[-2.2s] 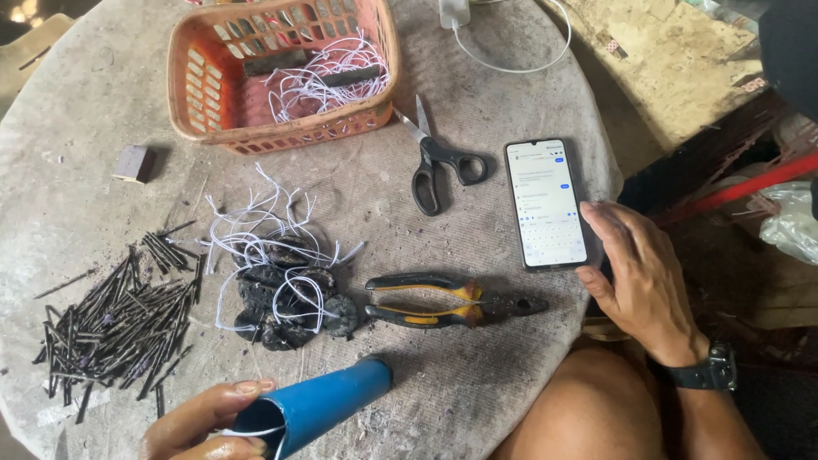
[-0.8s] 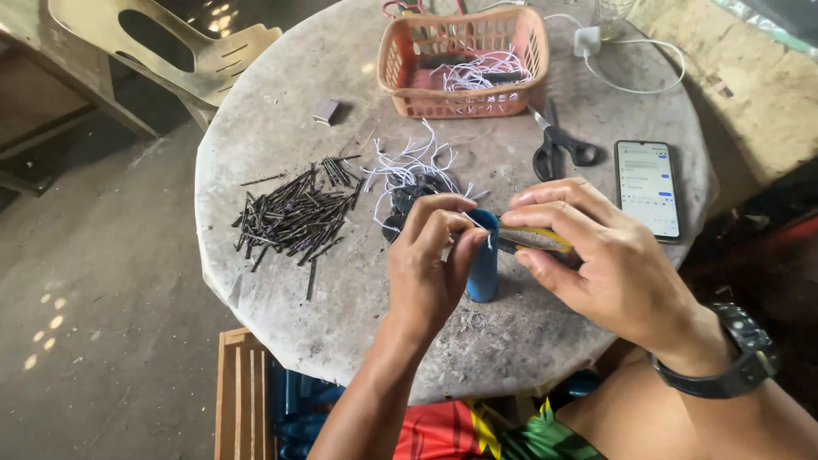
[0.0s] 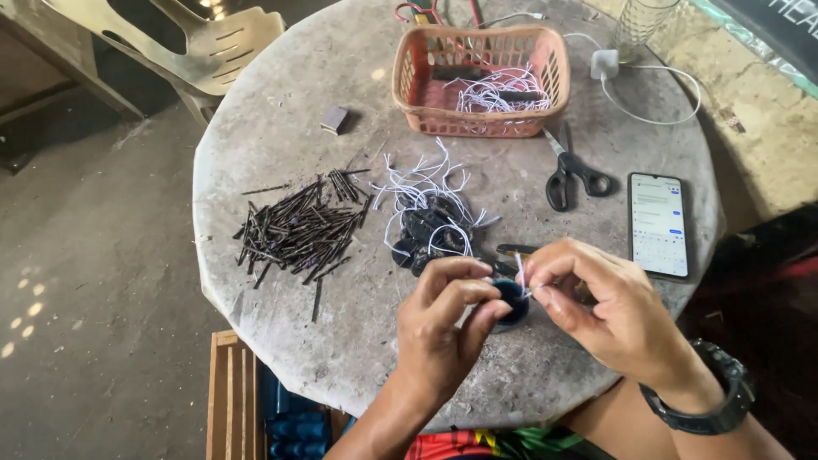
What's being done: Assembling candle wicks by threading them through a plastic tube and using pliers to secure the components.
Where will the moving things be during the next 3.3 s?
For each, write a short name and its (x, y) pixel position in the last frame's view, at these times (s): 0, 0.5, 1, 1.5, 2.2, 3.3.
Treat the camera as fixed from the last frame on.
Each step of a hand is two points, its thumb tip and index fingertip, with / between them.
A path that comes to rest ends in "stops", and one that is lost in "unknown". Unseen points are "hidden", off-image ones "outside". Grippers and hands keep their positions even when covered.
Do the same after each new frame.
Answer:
blue plastic tube: (509, 304) (504, 288) (502, 289) (501, 290) (502, 292) (492, 293)
thin dark metal pin: hidden (502, 289) (496, 285) (496, 293) (495, 302) (497, 319)
left hand: (502, 299)/(493, 294) (486, 308)/(488, 295) (488, 300)/(479, 284) (485, 293)/(469, 304) (483, 325)/(471, 351) (493, 326)/(457, 356)
right hand: (539, 288)/(538, 292) (547, 278)/(543, 281) (533, 281)/(529, 281) (517, 284)/(520, 285) (506, 324)/(510, 279) (515, 302)/(505, 300)

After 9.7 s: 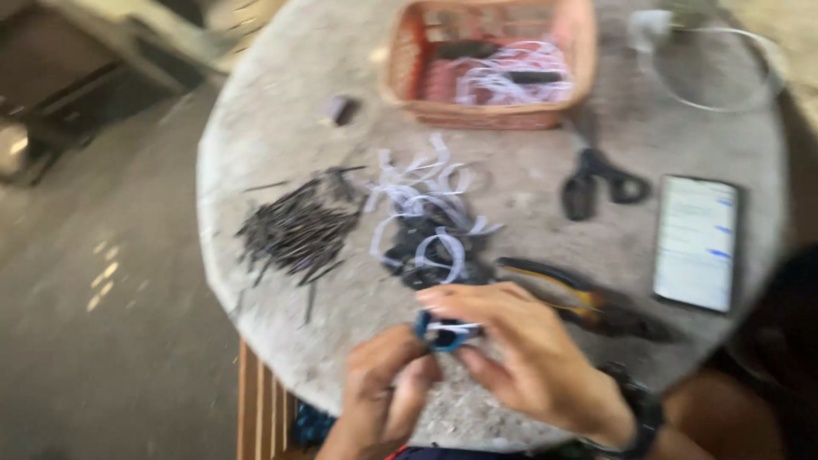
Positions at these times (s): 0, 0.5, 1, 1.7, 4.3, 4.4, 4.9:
blue plastic tube: (444, 331) (422, 341) (422, 345) (469, 268) hidden (688, 357) (517, 330)
yellow and black pliers: (585, 304) (585, 304) (585, 304) hidden (479, 337) (429, 334) (267, 293)
thin dark metal pin: (397, 342) (424, 340) (422, 348) hidden hidden hidden hidden
black disc with white string: hidden hidden hidden (390, 310) hidden hidden (537, 306)
left hand: (425, 361)/(439, 371) (413, 382)/(403, 405) (407, 396)/(413, 401) (396, 348)/(360, 282) (442, 365)/(438, 342) (388, 350)/(398, 347) (233, 377)/(275, 350)
right hand: (454, 349)/(434, 311) (440, 367)/(432, 316) (437, 375)/(433, 313) (537, 248)/(533, 211) unknown

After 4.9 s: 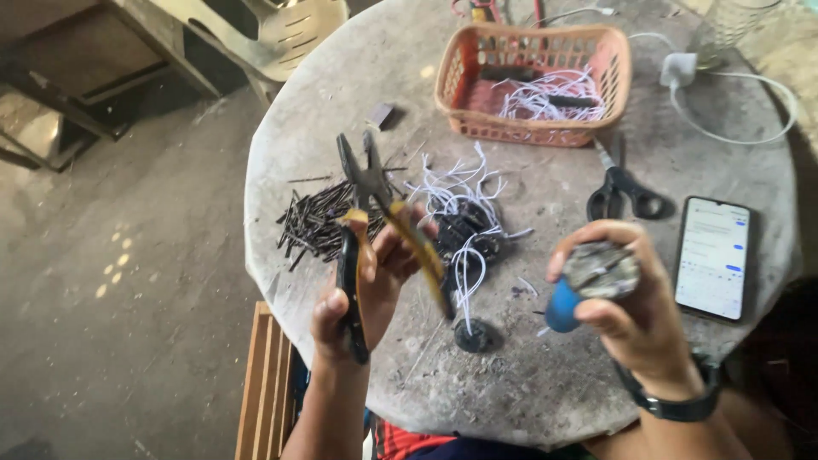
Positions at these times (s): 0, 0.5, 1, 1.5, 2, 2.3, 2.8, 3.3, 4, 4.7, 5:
blue plastic tube: (582, 289) (555, 265) (561, 262) (543, 260) (571, 265) (572, 262) (553, 277) (569, 248) (581, 245) (565, 247) (571, 245)
yellow and black pliers: (380, 230) (435, 289) (440, 290) (453, 287) (477, 318) (469, 320) (465, 309) (467, 310) (412, 296) (467, 312) (474, 305)
black disc with white string: (602, 268) (553, 257) (558, 252) (542, 252) (579, 240) (572, 256) (553, 274) (568, 243) (581, 241) (565, 243) (571, 241)
left hand: (343, 299)/(372, 286) (437, 347)/(439, 322) (444, 340)/(438, 318) (465, 330)/(447, 269) (482, 358)/(472, 327) (473, 362)/(458, 323) (466, 348)/(448, 326) (468, 352)/(452, 330) (419, 335)/(399, 317) (467, 356)/(449, 329) (475, 354)/(454, 328)
right hand: (582, 311)/(581, 245) (530, 285)/(535, 232) (537, 282)/(546, 227) (530, 282)/(525, 226) (563, 267)/(575, 217) (546, 284)/(566, 231) (533, 296)/(546, 247) (569, 268)/(566, 218) (569, 273)/(572, 223) (543, 272)/(561, 218) (550, 269)/(565, 219)

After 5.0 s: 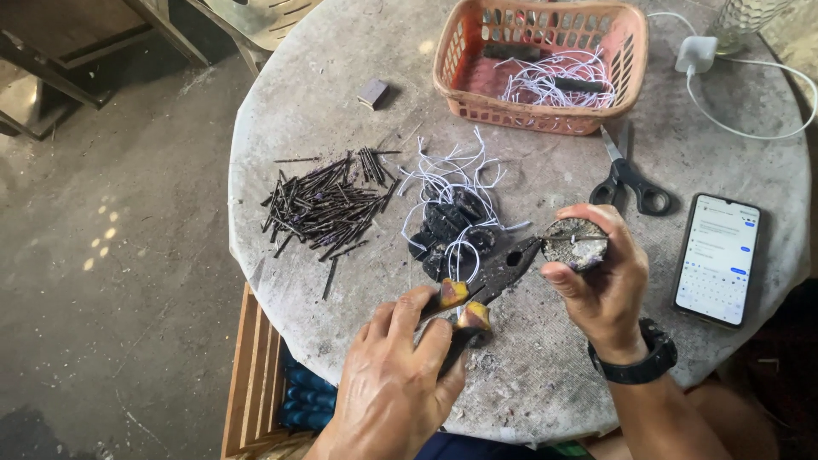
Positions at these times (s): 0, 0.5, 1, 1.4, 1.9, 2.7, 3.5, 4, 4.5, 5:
blue plastic tube: (574, 247) (558, 260) (564, 239) (573, 237) (569, 247) (555, 246) (555, 292) (537, 286) (474, 250) (552, 241)
yellow and black pliers: (467, 304) (469, 264) (456, 274) (470, 261) (490, 278) (480, 277) (455, 273) (568, 247) stops
thin dark metal pin: hidden hidden hidden hidden (552, 289) hidden (625, 273) (607, 275) (552, 226) (630, 191)
black disc with white string: (574, 243) (558, 258) (573, 225) (578, 231) (585, 217) (560, 227) (481, 313) (438, 287) (402, 264) (484, 284)
left hand: (465, 359)/(444, 330) (464, 324)/(441, 297) (459, 328)/(455, 298) (475, 318)/(478, 318) (487, 336)/(480, 274) (480, 327)/(476, 308) (400, 295)/(382, 270) (468, 321)/(435, 255) (414, 266)/(406, 251) (486, 309)/(453, 253)
right hand: (550, 272)/(569, 217) (532, 285)/(552, 228) (566, 263)/(578, 201) (558, 268)/(591, 204) (586, 249)/(590, 191) (549, 263)/(564, 202) (477, 343)/(479, 276) (485, 322)/(473, 279) (478, 329)/(485, 305) (569, 262)/(529, 210)

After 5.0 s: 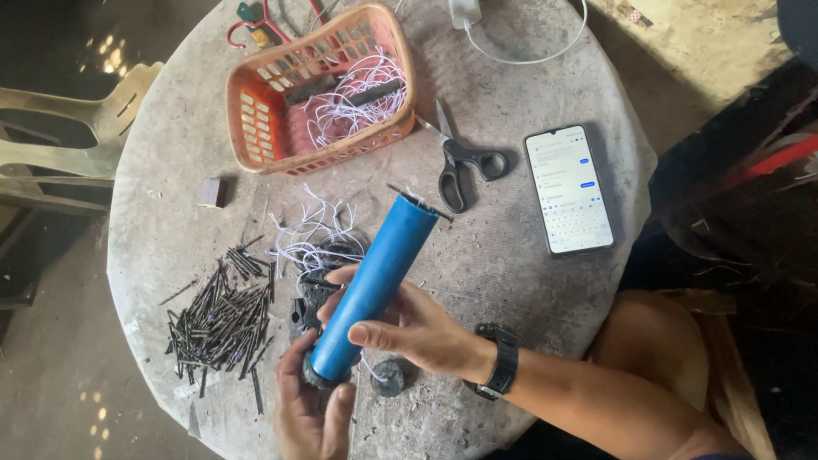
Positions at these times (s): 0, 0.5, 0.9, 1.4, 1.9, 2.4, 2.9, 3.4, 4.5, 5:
blue plastic tube: (374, 289) (373, 283) (378, 275) (363, 279) (356, 279) (368, 276) (372, 266) (374, 275) (364, 276) (351, 289)
thin dark metal pin: (421, 203) (419, 196) (424, 190) (404, 191) (380, 190) (399, 192) (406, 171) (409, 179) (385, 174) hidden
black disc with white string: (321, 374) (319, 375) (324, 366) (315, 369) (325, 373) (323, 368) (335, 366) (329, 370) (332, 376) (302, 386)
left hand: (344, 389)/(312, 336) (349, 372)/(311, 341) (358, 372)/(309, 336) (341, 377)/(318, 329) (342, 378)/(331, 330) (344, 376)/(326, 329) (357, 377)/(335, 329) (357, 379)/(329, 333) (366, 379)/(327, 344) (338, 383)/(302, 344)
right hand: (354, 335)/(328, 280) (346, 324)/(333, 286) (349, 315)/(339, 275) (345, 338)/(335, 288) (342, 342)/(329, 273) (348, 340)/(339, 284) (359, 326)/(350, 258) (359, 336)/(344, 267) (352, 334)/(342, 276) (358, 309)/(346, 265)

